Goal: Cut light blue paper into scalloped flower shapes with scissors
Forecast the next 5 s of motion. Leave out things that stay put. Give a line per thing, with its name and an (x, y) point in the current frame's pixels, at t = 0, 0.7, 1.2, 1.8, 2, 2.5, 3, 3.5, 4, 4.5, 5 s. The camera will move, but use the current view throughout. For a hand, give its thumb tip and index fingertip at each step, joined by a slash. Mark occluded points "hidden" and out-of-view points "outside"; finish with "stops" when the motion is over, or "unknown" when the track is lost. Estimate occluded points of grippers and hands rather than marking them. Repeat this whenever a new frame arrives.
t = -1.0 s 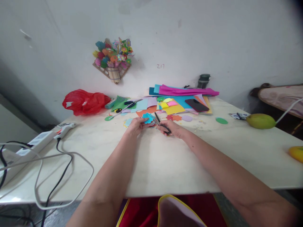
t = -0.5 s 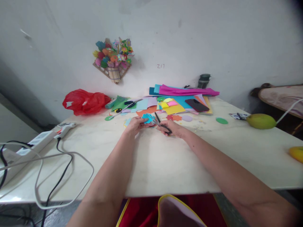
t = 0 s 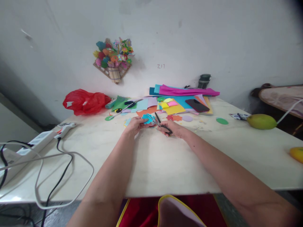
light blue paper flower stack: (148, 119) (148, 119) (149, 117) (149, 117) (149, 117) (150, 116) (152, 116) stops
left hand: (148, 120)/(148, 119) (148, 119)/(149, 120) (150, 118)/(150, 118) (150, 119)/(150, 118) (150, 118)/(150, 118) (150, 116)/(150, 116) (152, 117)/(150, 116) (154, 115)/(152, 117) stops
right hand: (156, 129)/(159, 130) (157, 130)/(159, 129) (158, 128)/(159, 127) (158, 128)/(159, 127) (158, 128)/(159, 127) (158, 125)/(161, 127) (158, 125)/(160, 125) (156, 122)/(159, 124) (155, 120)/(157, 124) (153, 120)/(157, 124) (153, 119)/(157, 124)

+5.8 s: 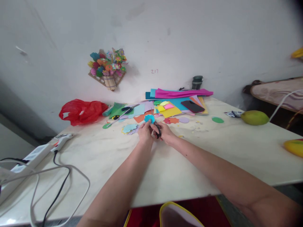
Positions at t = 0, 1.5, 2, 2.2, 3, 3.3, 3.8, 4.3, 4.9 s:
light blue paper flower stack: (150, 119) (147, 121) (148, 122) (148, 122) (149, 122) (149, 122) (149, 122) (149, 124) (151, 126)
left hand: (151, 120)/(149, 125) (148, 122)/(147, 121) (149, 122)/(149, 121) (149, 122)/(149, 122) (150, 122)/(149, 122) (150, 122)/(149, 122) (149, 122)/(148, 122) (150, 125)/(149, 123) (151, 127)/(151, 125)
right hand: (148, 126)/(153, 128) (151, 126)/(156, 129) (152, 127)/(157, 130) (151, 127)/(157, 130) (151, 127)/(157, 129) (151, 128)/(157, 129) (151, 128)/(156, 129) (159, 130)/(165, 132) (161, 133)/(165, 133)

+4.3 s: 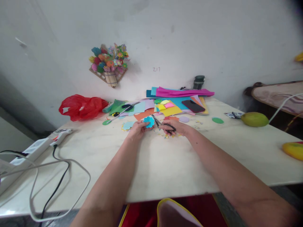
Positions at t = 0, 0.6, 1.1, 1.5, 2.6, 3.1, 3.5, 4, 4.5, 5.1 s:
right hand: (159, 128)/(164, 130) (160, 131)/(165, 131) (161, 132)/(165, 132) (161, 132)/(165, 132) (163, 133)/(164, 132) (163, 133)/(162, 131) (162, 131)/(162, 131) (162, 129)/(162, 130) (161, 130)/(162, 130) (159, 128)/(161, 129)

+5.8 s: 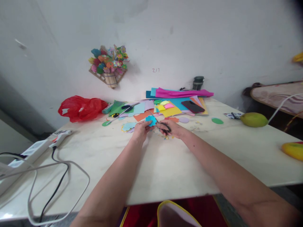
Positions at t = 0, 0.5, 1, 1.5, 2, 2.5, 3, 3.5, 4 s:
right hand: (156, 125)/(159, 128) (154, 125)/(157, 128) (153, 125)/(157, 128) (150, 126)/(155, 127) (151, 127)/(155, 127) (151, 129)/(155, 127) (159, 124)/(163, 127) (159, 130)/(163, 129) (159, 131)/(163, 129)

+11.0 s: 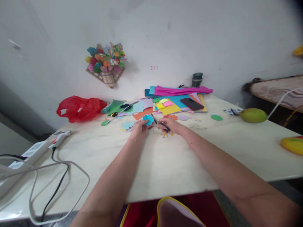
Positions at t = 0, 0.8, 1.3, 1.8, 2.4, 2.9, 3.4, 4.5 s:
light blue paper flower stack: (148, 120) (148, 120) (148, 120) (147, 120) (147, 120) (147, 121) (148, 120) (155, 125)
black-handled scissors: (159, 123) (159, 123) (159, 123) (159, 123) (159, 124) (159, 123) (159, 121) (163, 116)
left hand: (149, 120)/(146, 119) (149, 121)/(146, 119) (148, 121)/(146, 119) (148, 120)/(146, 119) (148, 120)/(146, 119) (148, 120)/(146, 119) (148, 120)/(146, 119) (157, 126)/(154, 125)
right hand: (155, 128)/(158, 127) (156, 126)/(158, 126) (156, 129)/(158, 126) (156, 127)/(158, 126) (156, 125)/(158, 126) (156, 125)/(159, 126) (157, 127)/(159, 125) (159, 120)/(161, 118)

